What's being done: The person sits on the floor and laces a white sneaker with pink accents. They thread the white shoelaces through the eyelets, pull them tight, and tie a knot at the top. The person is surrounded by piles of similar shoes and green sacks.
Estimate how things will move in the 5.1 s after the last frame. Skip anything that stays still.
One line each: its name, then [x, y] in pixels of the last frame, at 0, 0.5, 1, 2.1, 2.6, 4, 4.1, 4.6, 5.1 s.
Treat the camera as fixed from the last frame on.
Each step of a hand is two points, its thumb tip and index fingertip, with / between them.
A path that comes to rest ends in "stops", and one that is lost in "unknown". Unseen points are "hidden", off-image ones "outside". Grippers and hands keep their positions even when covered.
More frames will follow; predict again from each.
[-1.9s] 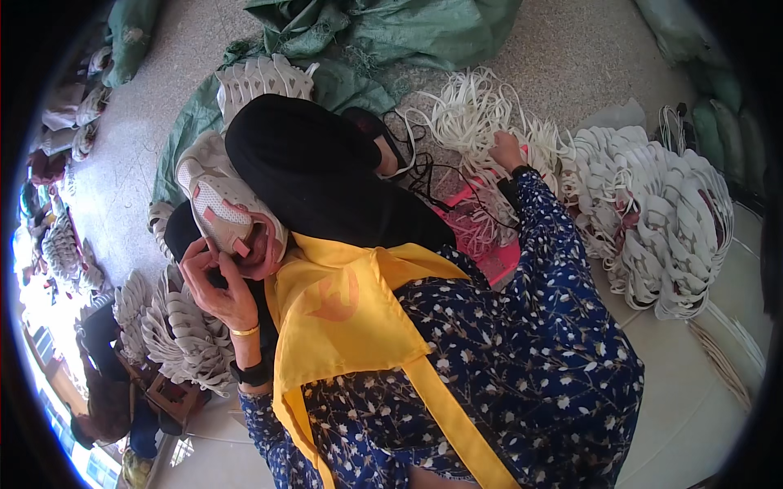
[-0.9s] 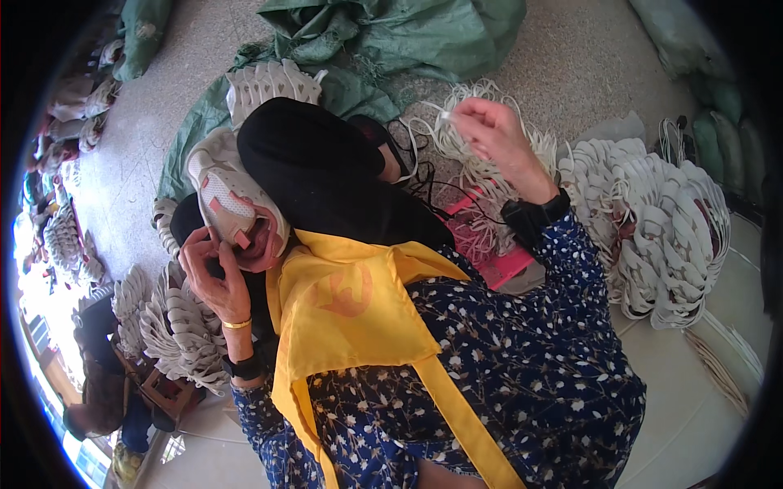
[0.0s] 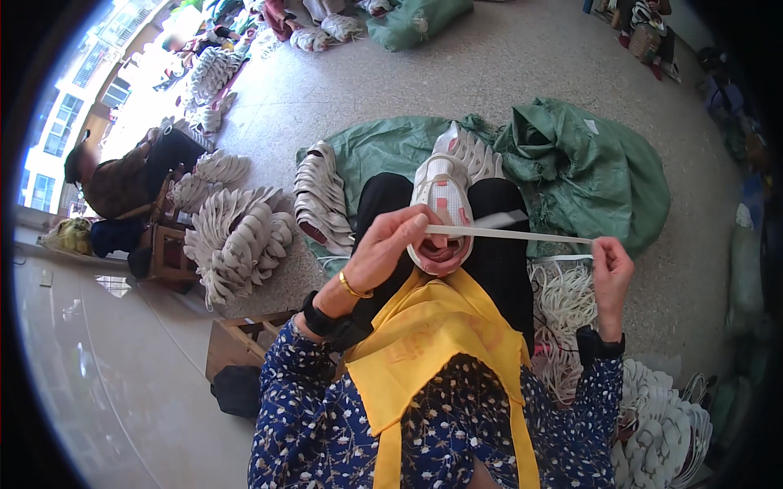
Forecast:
white flat shoelace: [514, 235] [528, 249] [481, 255] [459, 246] [462, 244] [465, 198] [464, 197] [457, 197] [449, 197]
left hand: [423, 214]/[441, 240] [423, 233]/[437, 255] [465, 256]/[455, 261] [422, 234]/[420, 228] [421, 241]/[417, 237] [442, 197]/[431, 195] [441, 198]/[430, 197] [442, 197]/[428, 197] [431, 203]/[422, 199]
right hand: [596, 243]/[594, 248] [627, 258]/[625, 261] [493, 254]/[488, 230] [467, 246]/[467, 240] [475, 245]/[475, 239] [462, 198]/[467, 195] [462, 197]/[466, 195] [457, 197]/[461, 196] [455, 195]/[459, 195]

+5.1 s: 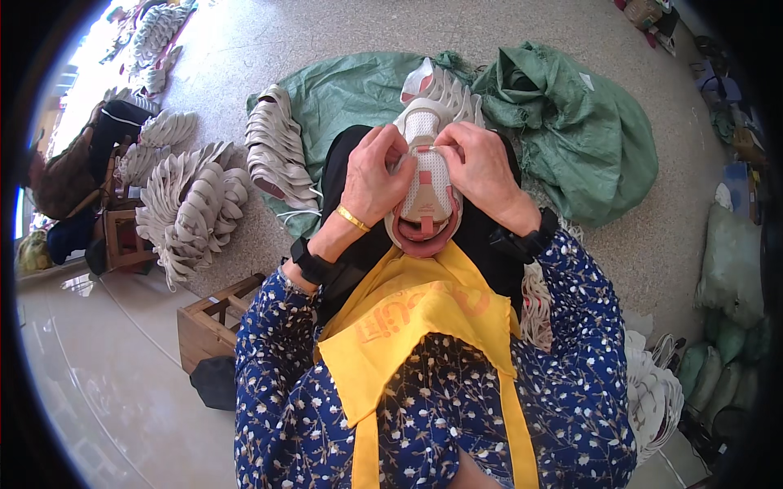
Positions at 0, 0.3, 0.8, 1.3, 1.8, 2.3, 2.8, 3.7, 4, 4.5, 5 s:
white flat shoelace: [433, 148] [426, 150] [423, 147] [426, 146] [420, 147] [422, 146] [416, 147] [395, 145] [418, 138] stops
left hand: [411, 154]/[401, 150] [409, 155]/[400, 149] [410, 149]/[407, 143] [403, 140]/[401, 134] [343, 159]/[335, 150] [362, 149]/[357, 147] [281, 173]/[276, 174] [152, 233]/[150, 236] [141, 250]/[143, 252] [153, 248]/[153, 252] [164, 253]/[164, 258]
right hand: [441, 146]/[444, 146] [433, 150]/[435, 144] [429, 144]/[434, 139] [448, 144]/[446, 135] [467, 154]/[459, 144] [471, 159]/[469, 147] [533, 154]/[525, 144] [619, 196]/[615, 187] [633, 212]/[631, 205] [492, 173]/[489, 148] [562, 176]/[559, 171]

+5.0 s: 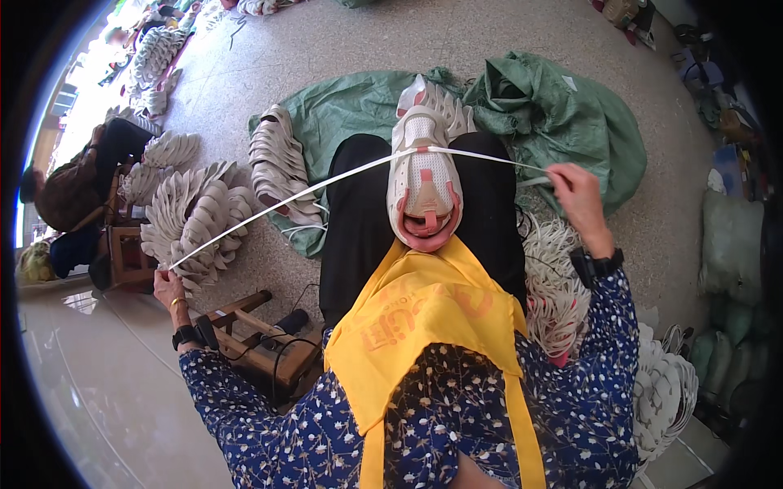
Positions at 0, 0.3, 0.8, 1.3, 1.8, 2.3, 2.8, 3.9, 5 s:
left hand: [169, 268]/[168, 273] [167, 269]/[166, 271] [162, 272]/[162, 275] [141, 243]/[144, 246] [359, 218]/[355, 222] [386, 163]/[381, 163] [394, 155]/[390, 157] [396, 151]/[385, 153] [404, 153]/[388, 154]
right hand: [554, 173]/[551, 169] [621, 219]/[617, 214] [641, 240]/[637, 238] [649, 199]/[644, 199] [478, 187]/[473, 180] [452, 141]/[445, 131] [446, 140]/[440, 136] [438, 149]/[438, 143] [443, 152]/[452, 145]

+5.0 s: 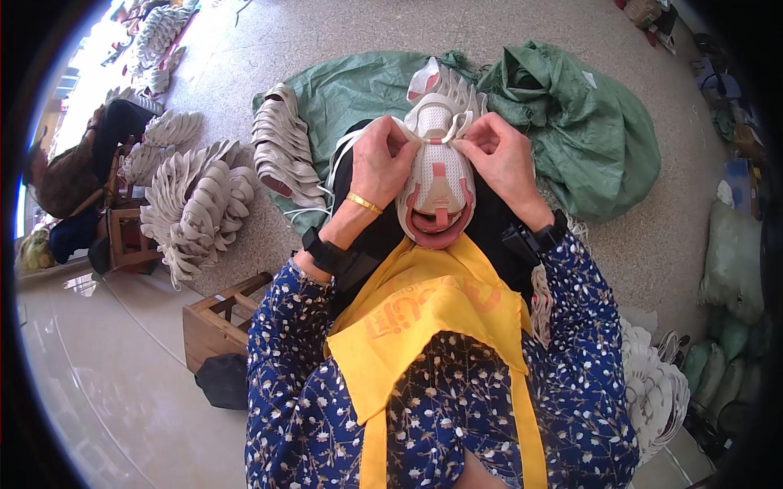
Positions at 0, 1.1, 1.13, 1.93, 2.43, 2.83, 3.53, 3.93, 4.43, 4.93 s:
white sneaker with pink accents: [436, 171] [445, 171] [445, 170] [447, 172] [445, 173] [439, 169] [429, 173] [430, 175] [436, 168] [438, 188]
white flat shoelace: [434, 141] [450, 143] [450, 142] [456, 141] [443, 145] [435, 142] [420, 141] [422, 140] [447, 159] [462, 156]
left hand: [417, 140]/[400, 141] [449, 147]/[439, 141] [449, 147]/[440, 141] [450, 155]/[450, 140] [437, 165]/[433, 147] [418, 159]/[417, 132] [410, 150]/[408, 136] [411, 146]/[412, 135] [410, 143]/[410, 134] [452, 165]/[447, 163]
right hand: [457, 142]/[468, 135] [463, 144]/[459, 136] [463, 144]/[459, 136] [458, 145]/[458, 140] [449, 154]/[455, 144] [449, 141]/[458, 142] [424, 150]/[428, 146] [426, 144]/[431, 144] [476, 231]/[485, 234] [491, 155]/[489, 149]

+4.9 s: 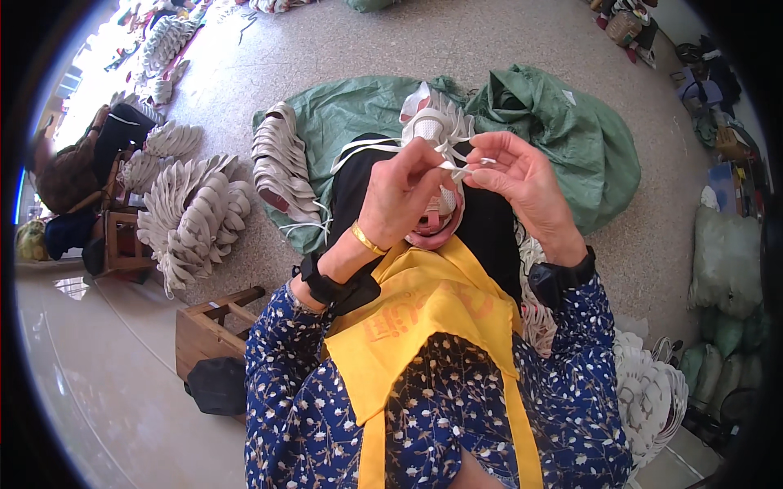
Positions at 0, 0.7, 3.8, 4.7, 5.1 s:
white flat shoelace: [451, 163] [449, 155] [523, 171] [426, 157] [424, 160]
left hand: [443, 171]/[439, 169] [451, 171]/[449, 178] [410, 184]/[394, 179] [362, 162]/[352, 162] [404, 145]/[397, 147]
right hand: [477, 159]/[475, 155] [459, 148]/[449, 151] [703, 171]/[694, 166] [454, 152]/[454, 147] [447, 149]/[447, 146]

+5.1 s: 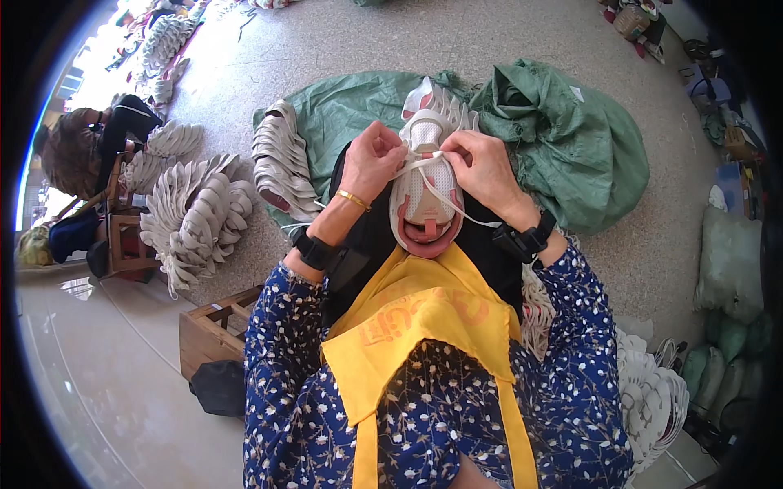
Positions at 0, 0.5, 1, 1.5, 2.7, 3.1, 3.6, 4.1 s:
left hand: [403, 147]/[395, 148] [397, 149]/[393, 145] [398, 152]/[395, 147] [401, 154]/[399, 149] [405, 155]/[401, 148] [412, 169]/[405, 164] [416, 170]/[403, 167] [416, 172]/[402, 170]
right hand: [447, 151]/[448, 148] [445, 154]/[446, 153] [440, 159]/[446, 160] [448, 148]/[452, 152] [481, 201]/[484, 202] [502, 223]/[506, 226] [460, 149]/[464, 147] [458, 150]/[459, 148]

